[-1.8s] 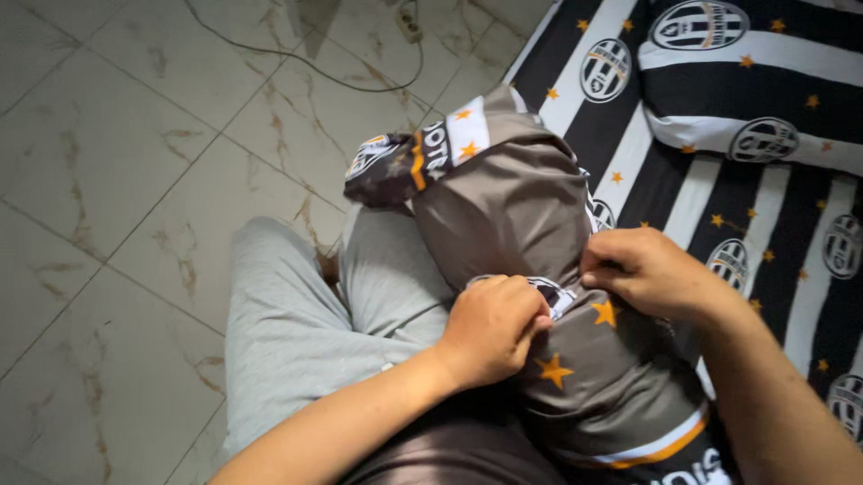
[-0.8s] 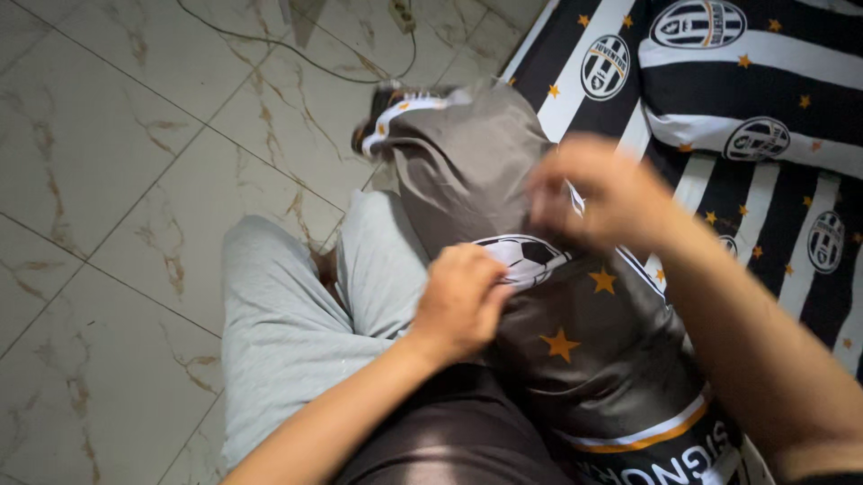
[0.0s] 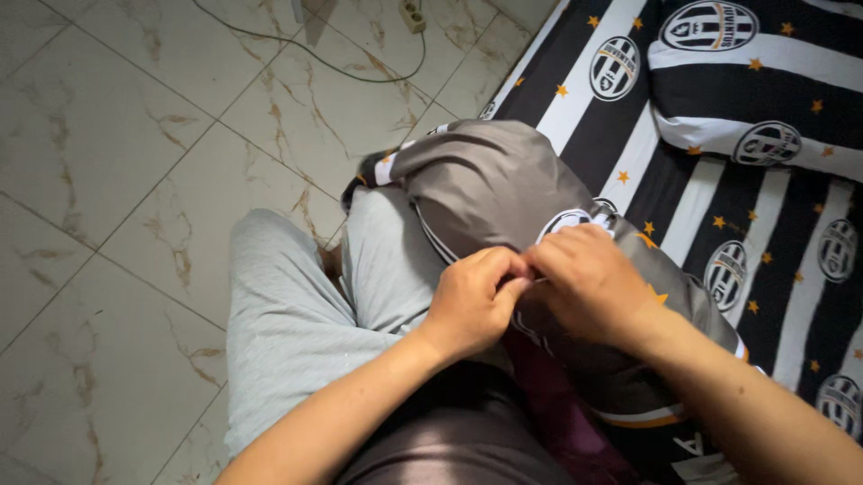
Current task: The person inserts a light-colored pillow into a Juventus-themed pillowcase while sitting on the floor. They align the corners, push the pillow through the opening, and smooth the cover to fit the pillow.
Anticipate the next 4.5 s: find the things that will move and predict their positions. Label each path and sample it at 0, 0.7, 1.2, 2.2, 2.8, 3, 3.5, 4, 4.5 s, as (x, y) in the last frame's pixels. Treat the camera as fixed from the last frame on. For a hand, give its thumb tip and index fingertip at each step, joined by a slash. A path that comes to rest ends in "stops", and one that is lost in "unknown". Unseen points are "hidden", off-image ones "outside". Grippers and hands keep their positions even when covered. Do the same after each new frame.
bolster pillow in gray Juventus pillowcase: (587, 296) (596, 289) (569, 284) (594, 281) (595, 287) (600, 283) (605, 267) (606, 283) (597, 281)
left hand: (522, 280)/(519, 275) (504, 243)/(493, 213) (492, 207)/(486, 202) (463, 212)/(455, 202) (515, 181)/(444, 127) (518, 188)/(455, 128) (527, 236)/(521, 218) (546, 289)/(548, 283) (457, 215)/(425, 196)
right hand: (531, 291)/(527, 272) (549, 221)/(549, 217) (533, 185)/(530, 188) (632, 262)/(630, 255) (544, 264)/(541, 260) (580, 273)/(575, 273) (594, 217)/(596, 210) (583, 234)/(588, 233) (638, 203)/(634, 193)

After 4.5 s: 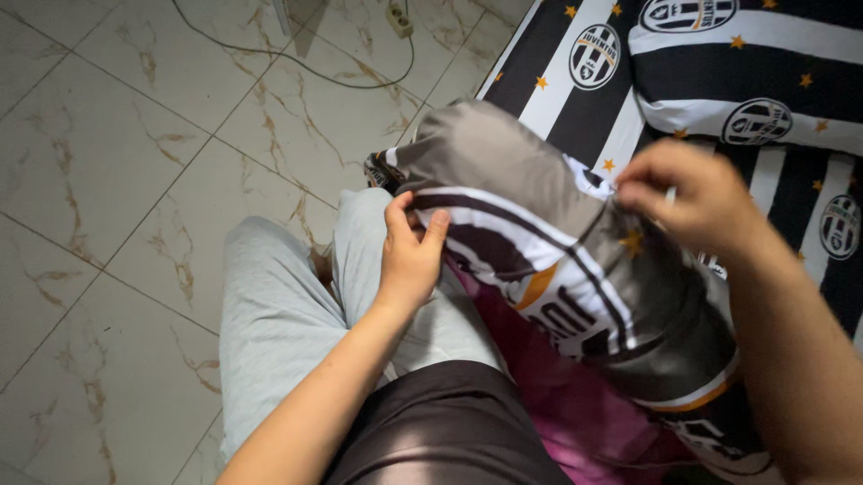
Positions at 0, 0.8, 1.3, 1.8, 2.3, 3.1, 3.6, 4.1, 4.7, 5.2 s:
bolster pillow in gray Juventus pillowcase: (587, 276) (566, 286) (567, 302) (562, 297) (573, 283) (569, 285) (562, 283) (561, 287) (537, 295) (544, 296)
left hand: (445, 216)/(414, 198) (435, 192)/(409, 166) (503, 225)/(494, 182) (476, 229)/(462, 205) (467, 226)/(456, 196) (516, 259)/(511, 237) (510, 252)/(498, 243) (512, 282)/(501, 277) (474, 219)/(453, 187) (422, 199)/(399, 183)
right hand: (624, 196)/(619, 186) (590, 238)/(575, 199) (603, 283)/(603, 283) (596, 217)/(581, 203) (613, 246)/(587, 207) (567, 237)/(581, 233) (565, 230)/(577, 230) (564, 239)/(575, 237) (533, 295)/(549, 289) (578, 218)/(564, 214)

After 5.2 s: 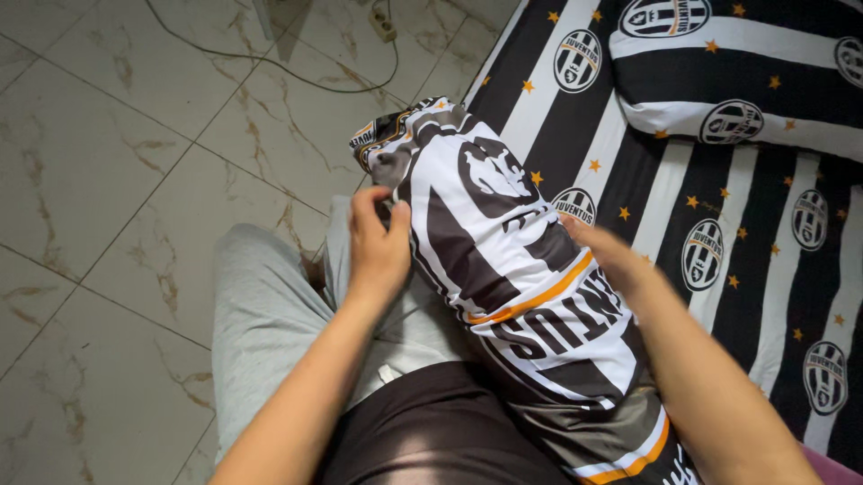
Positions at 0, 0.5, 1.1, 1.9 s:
bolster pillow in gray Juventus pillowcase: (533, 296) (555, 268) (556, 275) (549, 276)
left hand: (409, 204)/(385, 188) (463, 165)/(431, 131) (527, 192)/(520, 176) (493, 254)/(488, 250)
right hand: (564, 218)/(550, 214) (610, 204)/(624, 167) (594, 261)/(600, 260) (533, 263)/(538, 230)

